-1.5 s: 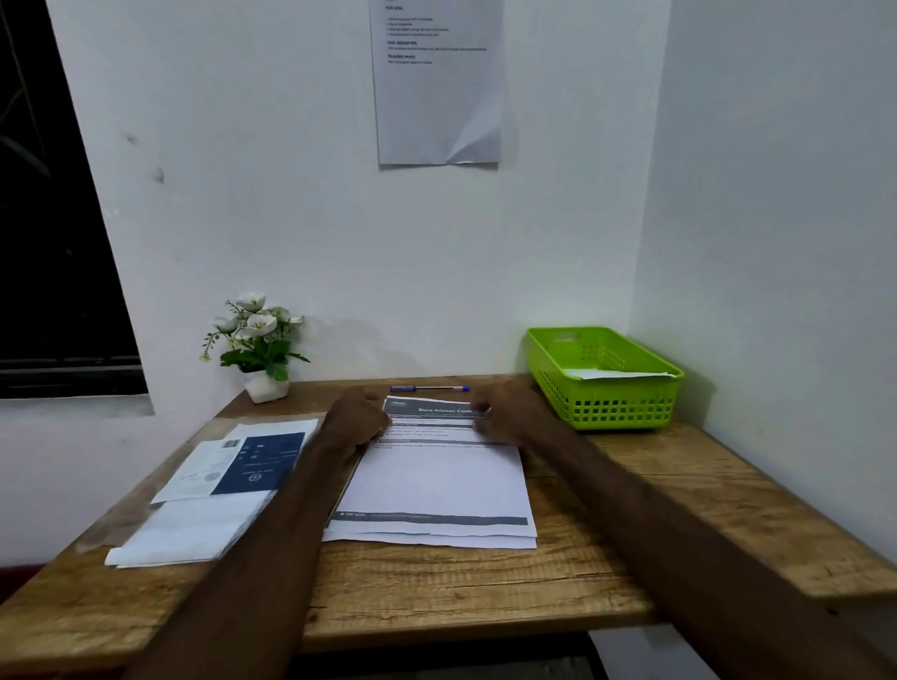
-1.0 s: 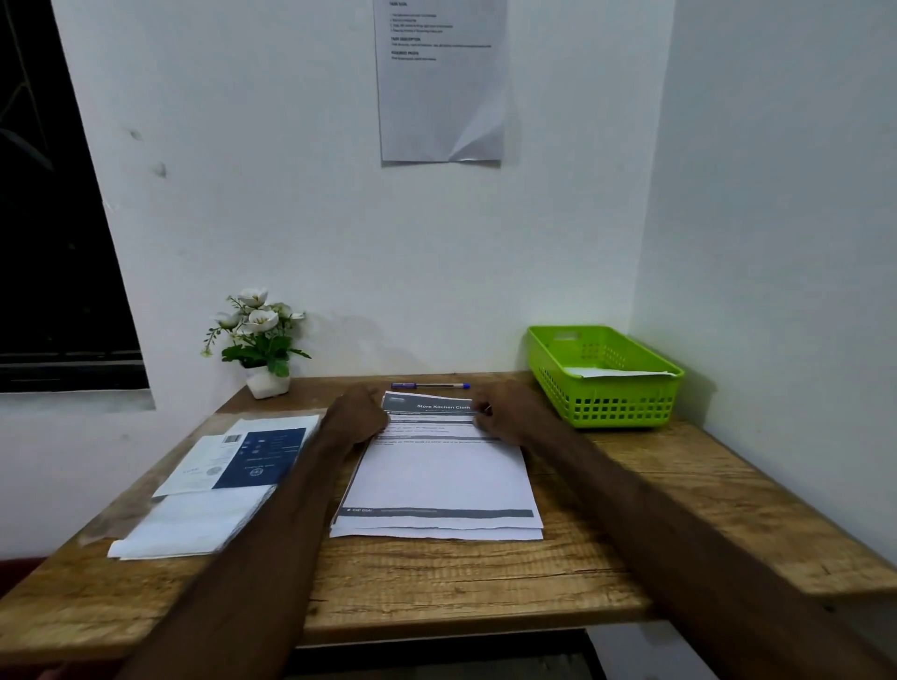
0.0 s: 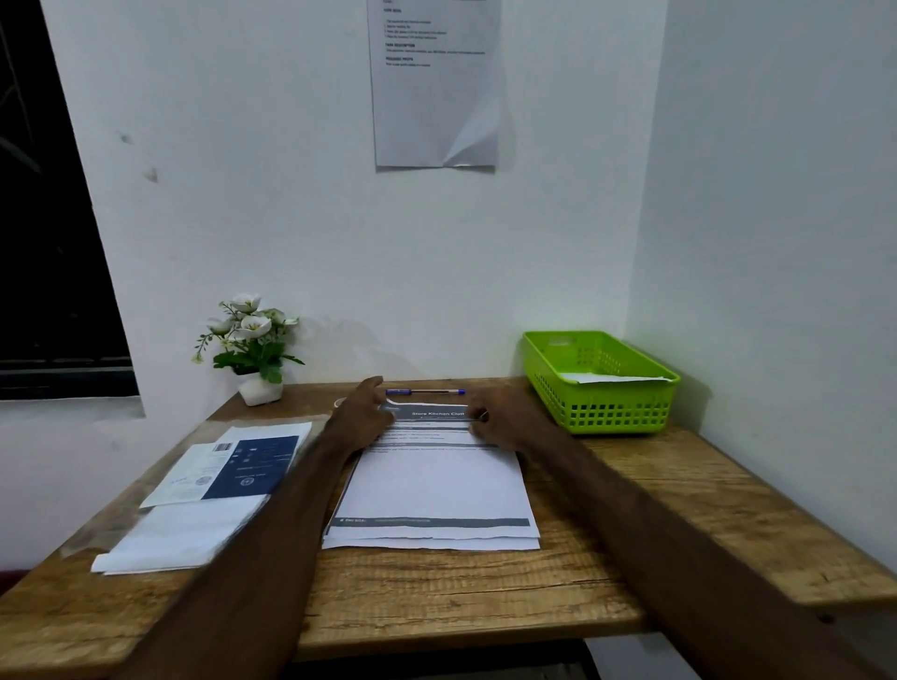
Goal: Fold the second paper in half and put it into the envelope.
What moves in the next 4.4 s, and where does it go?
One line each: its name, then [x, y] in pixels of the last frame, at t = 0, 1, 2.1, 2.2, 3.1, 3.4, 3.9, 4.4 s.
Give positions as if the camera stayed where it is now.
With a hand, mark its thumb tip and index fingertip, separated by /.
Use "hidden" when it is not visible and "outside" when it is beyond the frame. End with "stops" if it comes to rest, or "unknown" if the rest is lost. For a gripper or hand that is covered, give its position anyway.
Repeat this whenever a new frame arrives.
printed paper sheet titled Store Kitchen Cloth: [433, 461] [439, 428] [437, 416] [438, 416] [431, 421] [430, 417] [430, 425] [424, 424]
left hand: [389, 419]/[378, 380] [380, 373]/[378, 374] [397, 395]/[406, 396] [396, 393]/[403, 394] [384, 369]/[389, 373] [382, 366]/[389, 367] [390, 355]/[397, 363] [378, 356]/[387, 362]
right hand: [480, 427]/[475, 427] [472, 383]/[487, 358] [496, 353]/[485, 341] [499, 355]/[485, 343] [505, 368]/[478, 347] [519, 340]/[497, 316] [410, 345]/[408, 355] [481, 359]/[487, 373]

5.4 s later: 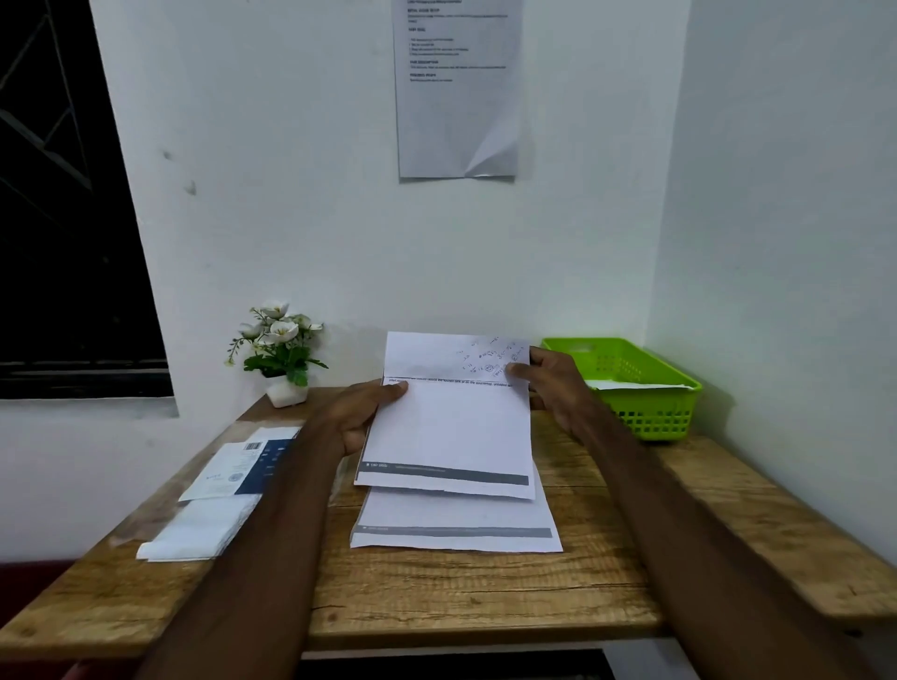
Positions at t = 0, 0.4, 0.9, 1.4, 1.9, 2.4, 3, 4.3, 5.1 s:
printed paper sheet titled Store Kitchen Cloth: [451, 411] [447, 401] [444, 414] [443, 416] [444, 420] [440, 417] [450, 390] [437, 390] [467, 427]
left hand: [407, 391]/[415, 392] [385, 371]/[406, 379] [393, 373]/[403, 366] [400, 365]/[410, 363] [403, 363]/[414, 362] [391, 360]/[402, 357] [411, 393]/[415, 397] [388, 383]/[390, 387] [436, 373]/[442, 383]
right hand: [509, 370]/[502, 357] [511, 362]/[497, 349] [534, 392]/[492, 372] [472, 353]/[463, 347] [435, 364]/[438, 374] [505, 366]/[506, 376] [504, 370]/[498, 368] [513, 393]/[484, 377] [450, 374]/[469, 403]

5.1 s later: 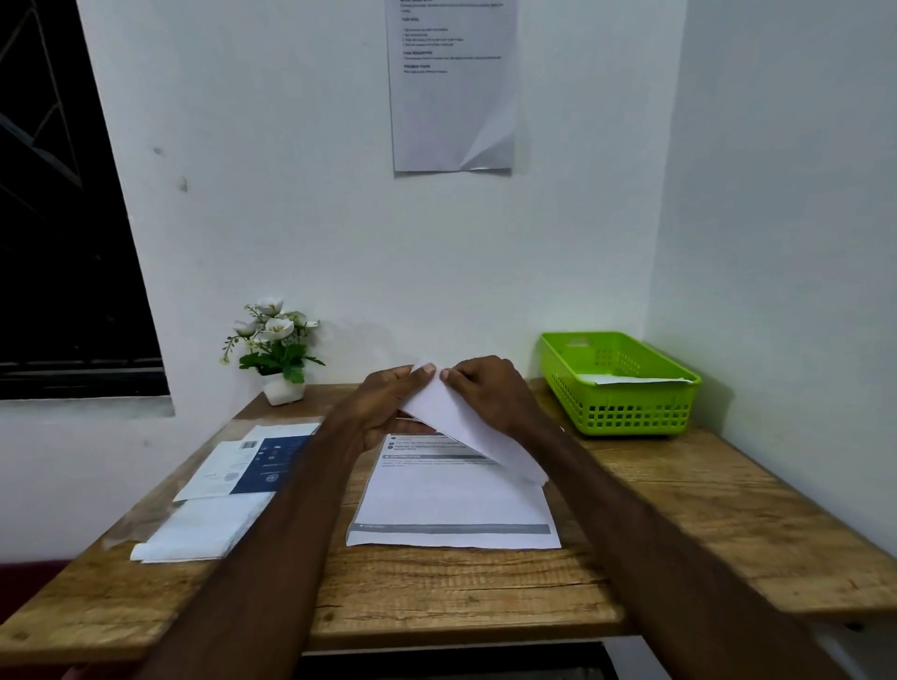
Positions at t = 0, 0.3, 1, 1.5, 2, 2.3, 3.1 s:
printed paper sheet titled Store Kitchen Cloth: [465, 423] [456, 404] [452, 431] [450, 448] stops
left hand: [434, 369]/[440, 379] [408, 356]/[411, 364] [386, 419]/[379, 425] [384, 438]/[368, 445] [389, 438]/[365, 438] [385, 422]/[370, 425] [342, 384]/[341, 386]
right hand: [448, 370]/[468, 399] [467, 377]/[487, 399] [511, 403]/[525, 415] [506, 435]/[523, 436] [508, 434]/[518, 432] [498, 417]/[514, 421] [369, 450]/[373, 451]

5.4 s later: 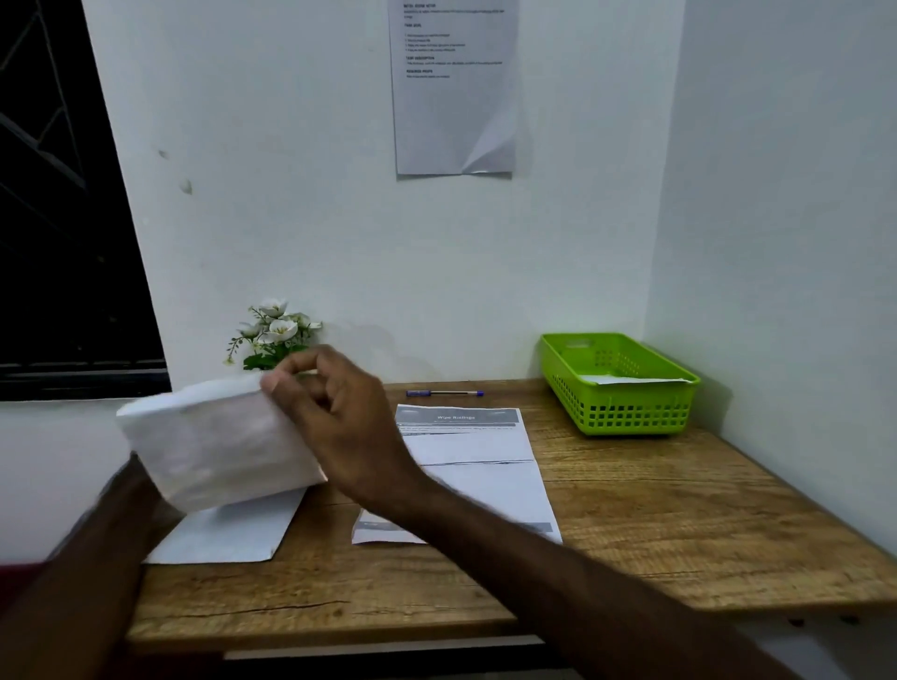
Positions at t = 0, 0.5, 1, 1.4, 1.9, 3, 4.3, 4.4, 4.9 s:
printed paper sheet titled Store Kitchen Cloth: [460, 447] [460, 447] [460, 447] [460, 447] [460, 447] [460, 447] [463, 447] [463, 445] [481, 380]
long white envelope: [224, 443] [373, 376] [418, 352] [398, 349] [380, 402] [345, 448] [312, 437] stops
right hand: [274, 378]/[280, 383] [450, 260]/[444, 269] [515, 315]/[506, 318] [495, 332]/[475, 339] [449, 396]/[448, 391] [468, 392]/[473, 406] [502, 440]/[510, 418] [499, 437]/[511, 422] [525, 343]/[522, 352]

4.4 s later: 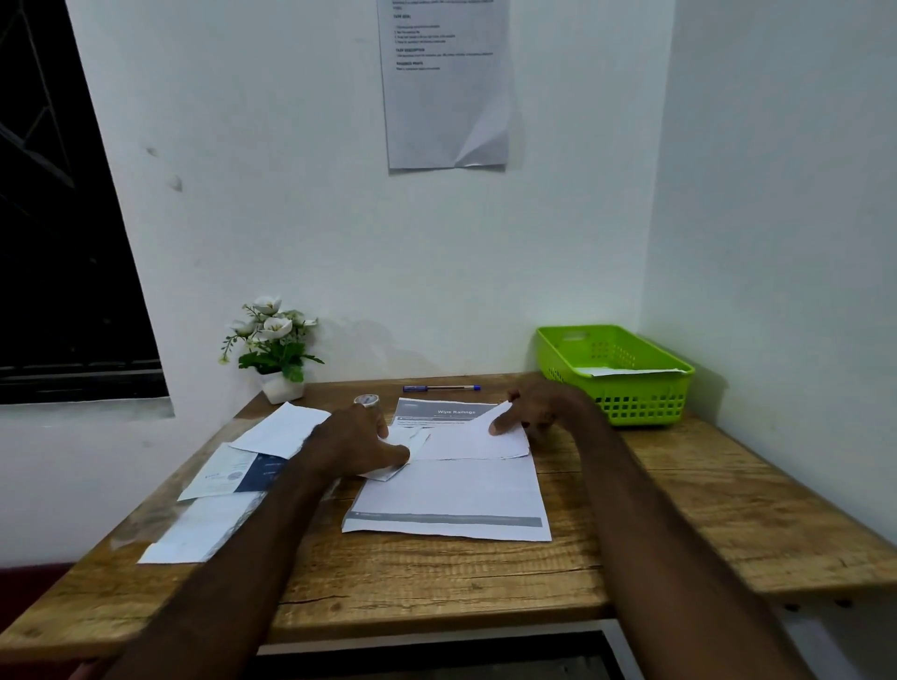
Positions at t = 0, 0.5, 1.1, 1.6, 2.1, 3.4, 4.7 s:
printed paper sheet titled Store Kitchen Cloth: [457, 437] [474, 373] [472, 410] [475, 416] [459, 408] [452, 406] [430, 425]
left hand: [410, 454]/[385, 440] [414, 445]/[382, 432] [406, 442]/[380, 438] [389, 445]/[373, 450] [385, 436]/[369, 443] [386, 426]/[377, 430] [400, 424]/[391, 433]
right hand: [495, 430]/[507, 414] [519, 336]/[517, 344] [532, 386]/[533, 392] [537, 387]/[535, 394] [525, 376]/[520, 389] [509, 382]/[505, 389] [450, 413]/[454, 421]

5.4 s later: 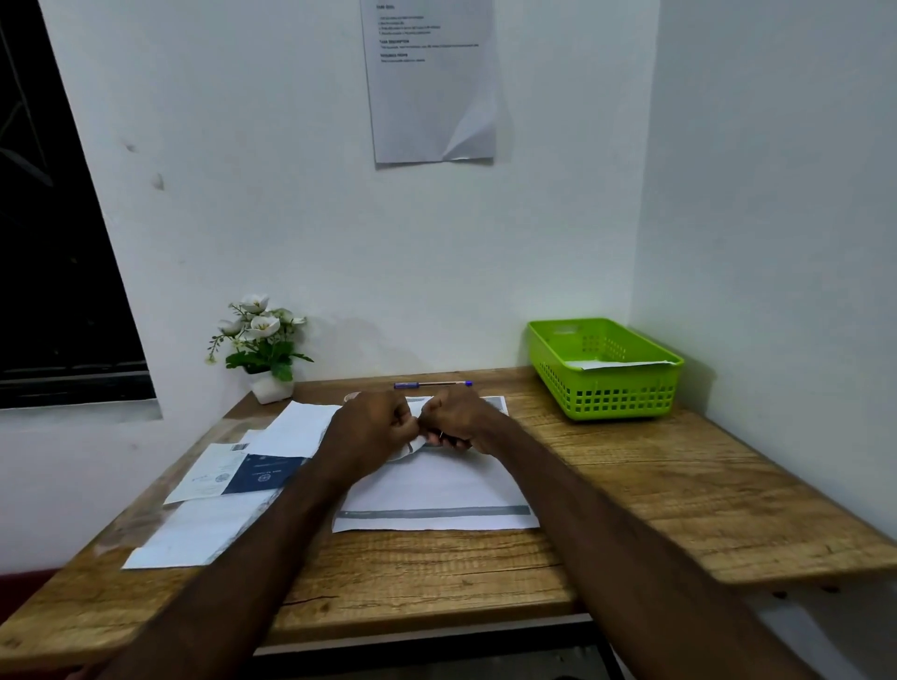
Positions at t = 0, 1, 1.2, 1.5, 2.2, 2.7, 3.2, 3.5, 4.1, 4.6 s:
long white envelope: [310, 432] [308, 434] [310, 434] [310, 435] [308, 434] [307, 431] [304, 430] [304, 430] [300, 429] [353, 451]
left hand: [410, 424]/[400, 435] [406, 432]/[403, 440] [409, 438]/[413, 439] [412, 441]/[415, 444] [419, 447]/[423, 444] [418, 457]/[423, 449] [416, 460]/[425, 448] [415, 460]/[420, 452] [412, 463]/[418, 453] [413, 422]/[417, 419]
right hand: [426, 428]/[425, 437] [443, 426]/[433, 443] [456, 426]/[444, 443] [458, 427]/[437, 438] [451, 428]/[425, 428] [442, 423]/[450, 438] [431, 432]/[449, 443] [426, 440]/[441, 438] [438, 422]/[446, 414] [445, 414]/[448, 408]

